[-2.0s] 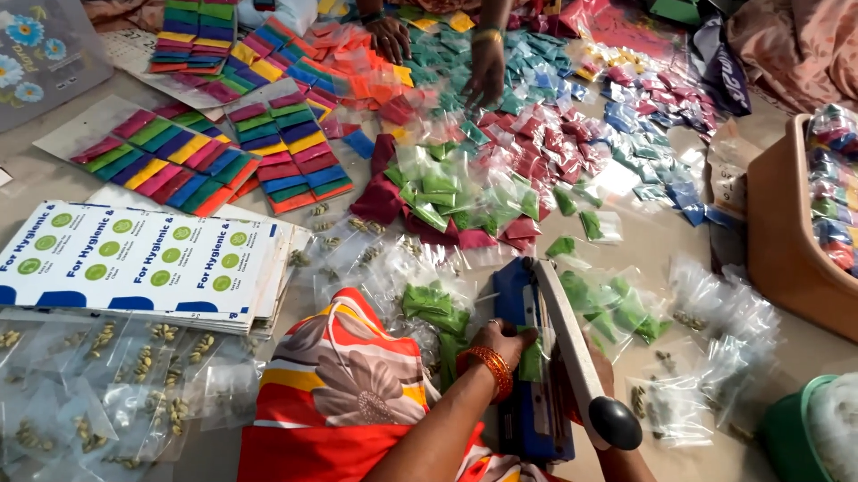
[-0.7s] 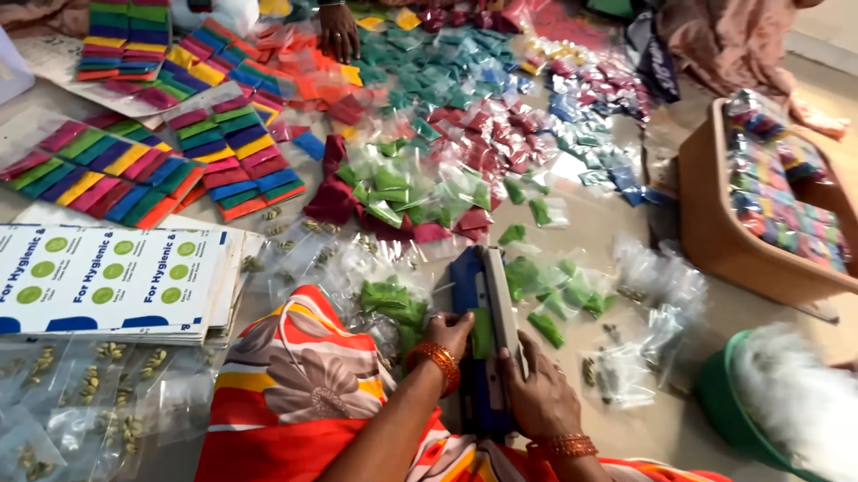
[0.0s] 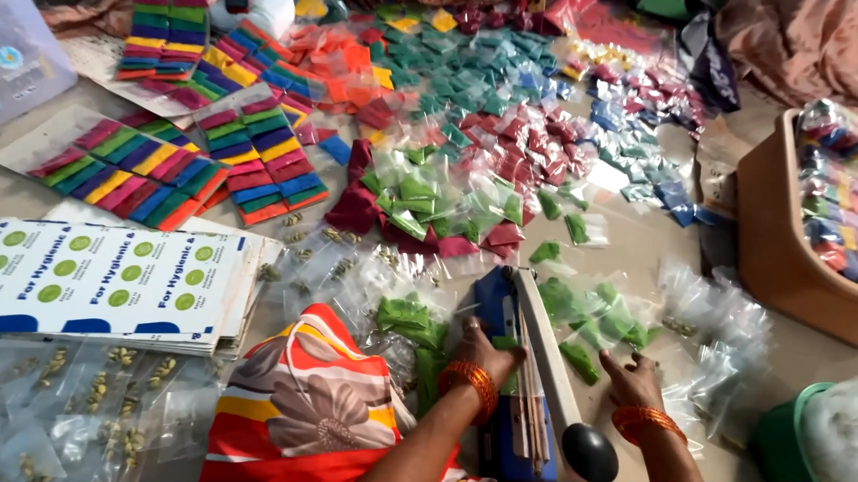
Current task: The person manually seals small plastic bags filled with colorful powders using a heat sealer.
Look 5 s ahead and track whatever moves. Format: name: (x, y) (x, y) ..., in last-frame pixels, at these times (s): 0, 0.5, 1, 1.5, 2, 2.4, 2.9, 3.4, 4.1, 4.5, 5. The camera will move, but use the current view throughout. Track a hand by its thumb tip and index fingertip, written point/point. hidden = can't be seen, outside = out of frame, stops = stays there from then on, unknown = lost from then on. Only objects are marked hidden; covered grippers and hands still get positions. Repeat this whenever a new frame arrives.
blue heat sealer with lever: (526, 375) (526, 375) (526, 375) (526, 375) (526, 375) (526, 375) (526, 375) (525, 366) (513, 364) (513, 363) (528, 364)
green powder packet: (507, 364) (503, 359) (511, 357) (521, 363) (464, 328) hidden hidden hidden hidden hidden hidden
green powder packet: (579, 361) (573, 359) (575, 360) (578, 360) (581, 361) (567, 354) (514, 361) (503, 354) (501, 354) (503, 349) (501, 333)
left hand: (525, 351)/(477, 322) (537, 397)/(474, 322) (507, 341)/(499, 350) (523, 336)/(512, 342) (443, 322)/(453, 329) (480, 331)/(477, 335) (516, 349)/(501, 351) (507, 341)/(494, 346) (497, 340)/(491, 343) (505, 352)/(490, 349) (526, 343)/(481, 315)
right hand: (605, 352)/(637, 358) (592, 343)/(613, 340) (589, 359)/(593, 355) (572, 368)/(578, 365) (589, 354)/(605, 358) (594, 343)/(588, 343) (546, 353)/(545, 336) (568, 370)/(575, 340) (529, 378)/(556, 348) (528, 373)/(560, 344) (553, 308)/(578, 305)

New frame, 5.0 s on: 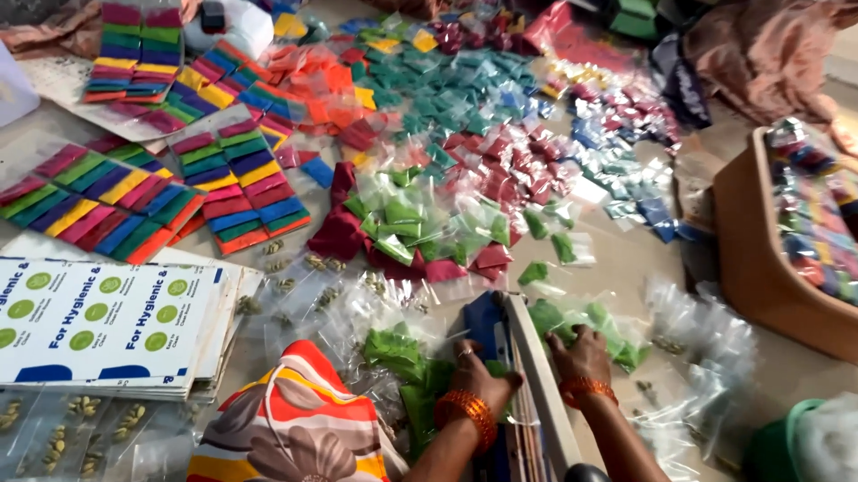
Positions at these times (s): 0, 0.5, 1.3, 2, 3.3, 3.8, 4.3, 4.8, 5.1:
green powder packet: (497, 375) (500, 383) (506, 375) (515, 374) hidden hidden hidden hidden hidden
green powder packet: (566, 332) (570, 329) (582, 423) (588, 425) (511, 404) (511, 397) (506, 387) (508, 377) (500, 373)
left hand: (522, 376)/(474, 346) (533, 423)/(471, 349) (515, 377)/(496, 376) (523, 380)/(510, 378) (515, 388)/(497, 382) (508, 373)/(492, 372) (487, 382)/(472, 376) (524, 394)/(477, 351) (529, 381)/(470, 328)
right hand: (547, 333)/(572, 328) (545, 332)/(570, 332) (609, 419)/(616, 399) (594, 423)/(599, 413) (583, 386)/(574, 368) (524, 440)/(546, 387) (525, 438)/(562, 391) (590, 346)/(615, 329) (598, 340)/(623, 334)

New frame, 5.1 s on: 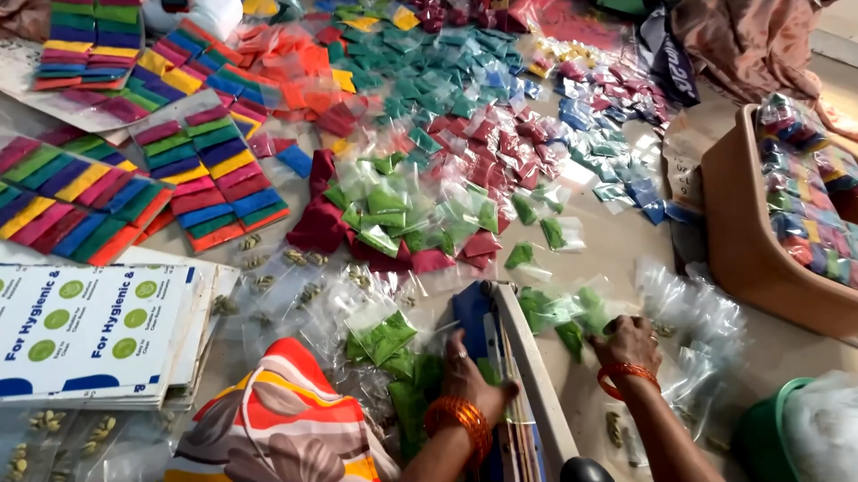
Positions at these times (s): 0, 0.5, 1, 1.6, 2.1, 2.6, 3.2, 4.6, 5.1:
green powder packet: (488, 375) (498, 390) (491, 391) (490, 381) (496, 379) (500, 403) hidden hidden hidden
green powder packet: (571, 340) (590, 424) (582, 418) (571, 412) hidden hidden (581, 376) (576, 387) (550, 356)
left hand: (518, 383)/(456, 329) (526, 431)/(459, 357) (485, 365)/(476, 368) (490, 362)/(488, 364) (503, 377)/(492, 375) (497, 370)/(503, 372) (470, 360)/(461, 333) (490, 358)/(487, 360) (534, 373)/(538, 356)
right hand: (587, 335)/(611, 329) (601, 424)/(617, 425) (582, 440)/(578, 431) (591, 419)/(592, 412) (542, 379)/(529, 375) (545, 388)/(532, 378) (607, 381)/(608, 372) (615, 381)/(604, 377) (607, 360)/(592, 357)

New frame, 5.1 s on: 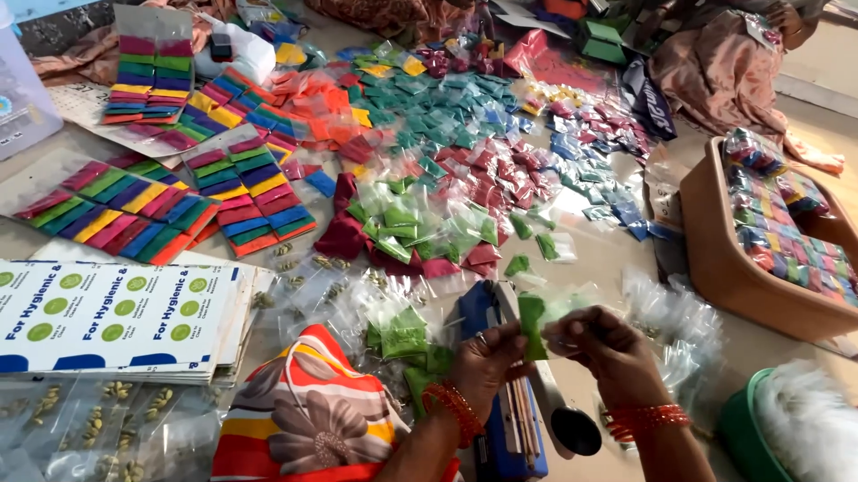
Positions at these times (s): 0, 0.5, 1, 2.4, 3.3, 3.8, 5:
blue heat sealer with lever: (511, 386) (511, 386) (511, 386) (511, 386) (494, 362) (490, 376) (510, 379)
green powder packet: (534, 327) (509, 325) (514, 331) (494, 383) (492, 377) (481, 375) (494, 380)
left hand: (521, 340)/(524, 328) (503, 333)/(501, 313) (509, 344)/(510, 329) (496, 362)/(479, 355) (491, 354)/(475, 353) (457, 356)/(453, 357) (490, 362)/(471, 352)
right hand: (579, 326)/(568, 326) (556, 331)/(556, 303) (554, 331)/(552, 311) (529, 375)/(524, 364) (519, 379)/(540, 338) (520, 385)/(536, 355) (537, 382)/(532, 368)

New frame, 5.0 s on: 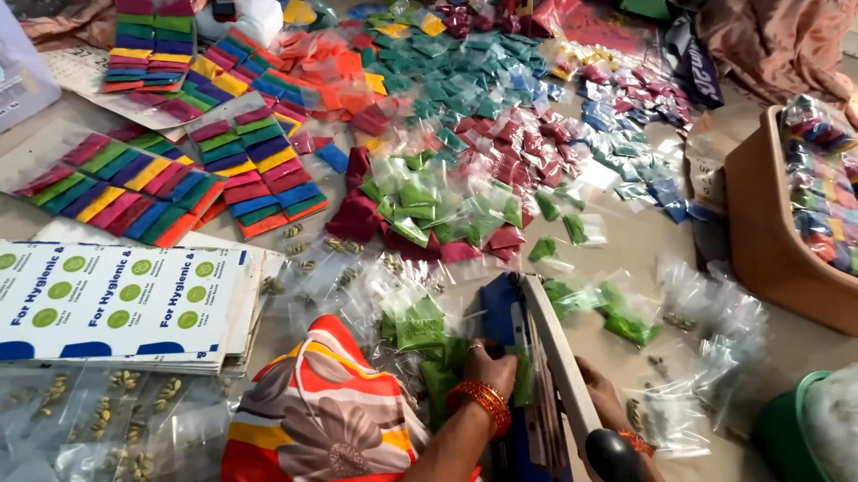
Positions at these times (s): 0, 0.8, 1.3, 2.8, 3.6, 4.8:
green powder packet: (520, 375) (516, 369) (528, 355) (394, 281) stops
green powder packet: hidden hidden hidden (611, 366) (524, 361) (526, 363)
left hand: (516, 356)/(496, 343) (519, 349)/(480, 331) (533, 355)/(524, 351) (487, 334)/(488, 338) (530, 351)/(511, 349) (521, 338)/(507, 344)
right hand: (564, 376)/(558, 361) (543, 351)/(545, 346) (581, 389)/(577, 380) (633, 365)/(629, 351) (565, 360)/(558, 348) (545, 386)/(576, 338)

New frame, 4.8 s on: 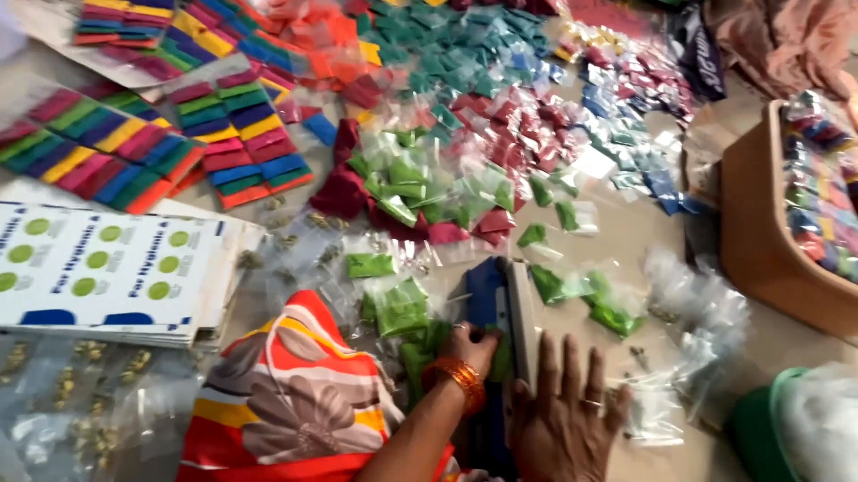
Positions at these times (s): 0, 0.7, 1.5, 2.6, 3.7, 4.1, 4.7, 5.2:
green powder packet: (501, 356) (503, 353) (490, 358) (502, 326) (480, 310) (379, 303) stops
green powder packet: (547, 284) (547, 284) (547, 284) (536, 286) (565, 349) (580, 381) (566, 377) (569, 388)
left hand: (498, 331)/(484, 336) (472, 334)/(451, 324) (479, 335)/(461, 331) (513, 352)/(500, 360) (474, 314)/(476, 320) (480, 335)/(474, 334) (558, 370)/(552, 346) (543, 341)/(547, 342)
right hand: (518, 383)/(552, 335) (541, 391)/(557, 369) (525, 320)/(530, 316) (536, 287)/(545, 290) (579, 410)/(580, 400) (598, 393)/(598, 382) (603, 366)/(629, 321) (599, 378)/(598, 366)

